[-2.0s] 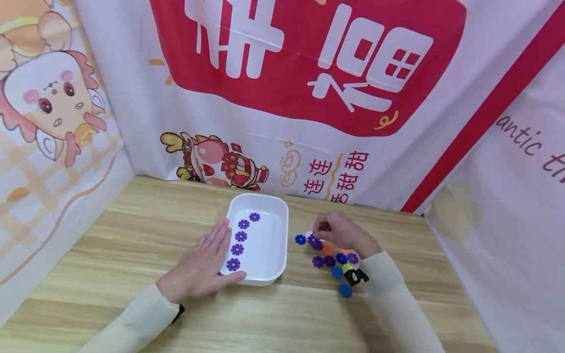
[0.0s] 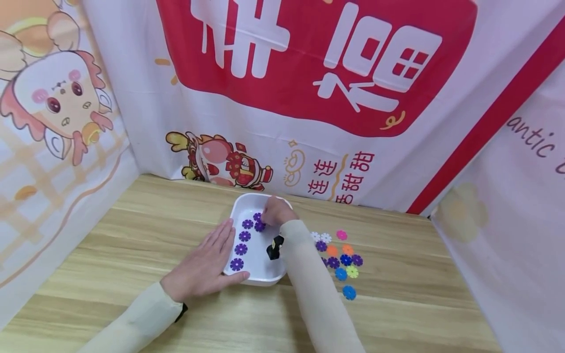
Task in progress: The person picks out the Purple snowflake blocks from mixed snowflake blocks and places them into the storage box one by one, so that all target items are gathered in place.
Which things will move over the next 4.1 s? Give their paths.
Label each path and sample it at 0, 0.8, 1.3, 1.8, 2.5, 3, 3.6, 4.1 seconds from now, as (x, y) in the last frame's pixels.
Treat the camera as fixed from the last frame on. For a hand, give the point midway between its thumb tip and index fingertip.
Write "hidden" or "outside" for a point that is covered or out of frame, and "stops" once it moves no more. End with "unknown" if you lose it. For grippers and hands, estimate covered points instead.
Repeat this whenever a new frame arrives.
purple snowflake block: (324, 262) (324, 262) (324, 262) (324, 262) (321, 263) (320, 261) (321, 262) (319, 251)
right hand: (263, 220) (263, 220) (268, 212) (304, 234) (315, 261) (314, 262) (317, 260) (314, 249)

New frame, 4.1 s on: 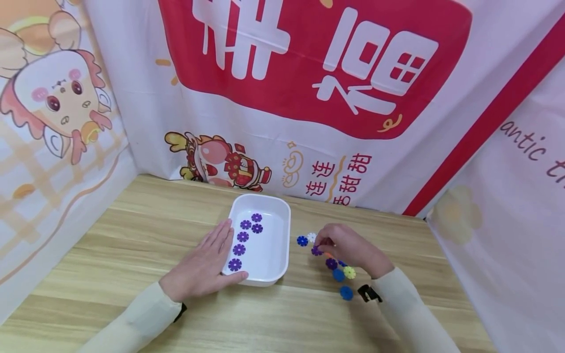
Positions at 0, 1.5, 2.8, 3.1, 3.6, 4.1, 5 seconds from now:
purple snowflake block: (317, 251) (259, 231) (255, 240) stops
right hand: (312, 249) (255, 226) (254, 234) (258, 224) (298, 226) (315, 240) (314, 245)

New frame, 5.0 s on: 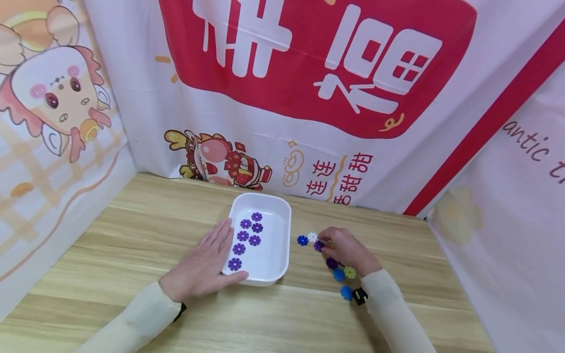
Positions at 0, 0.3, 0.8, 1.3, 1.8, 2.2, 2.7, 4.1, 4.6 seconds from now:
purple snowflake block: (319, 245) (319, 245) (317, 246) (317, 246) (319, 250) (320, 238) (309, 228) (256, 247) (253, 251)
right hand: (314, 245) (313, 245) (312, 248) (312, 247) (314, 247) (318, 238) (304, 227) (251, 242) (248, 245)

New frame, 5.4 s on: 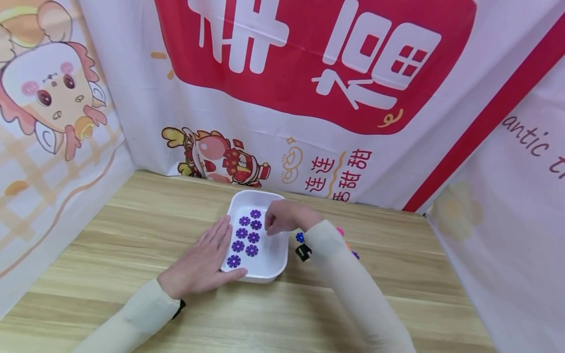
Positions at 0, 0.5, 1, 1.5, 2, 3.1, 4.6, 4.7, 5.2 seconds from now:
purple snowflake block: (331, 259) (331, 259) (331, 259) (331, 259) (330, 260) (300, 253) (251, 267) stops
right hand: (264, 234) (306, 244) (326, 258) (325, 261) (324, 261) (297, 252) (245, 262) (244, 261) (253, 251)

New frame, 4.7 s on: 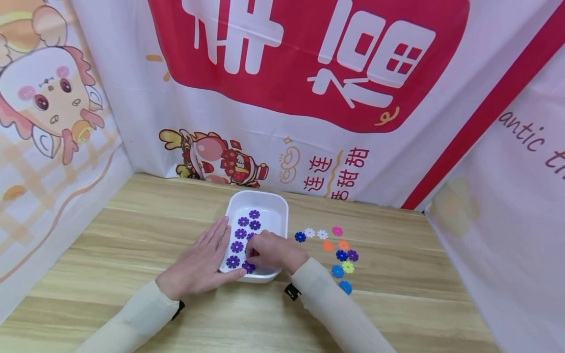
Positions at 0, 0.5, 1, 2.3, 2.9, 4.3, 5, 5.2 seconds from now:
purple snowflake block: (352, 255) (352, 255) (352, 255) (352, 255) (354, 256) (301, 228) (267, 211) (264, 214)
right hand: (242, 261) (251, 251) (304, 237) (348, 255) (347, 258) (299, 229) (264, 209) (264, 210)

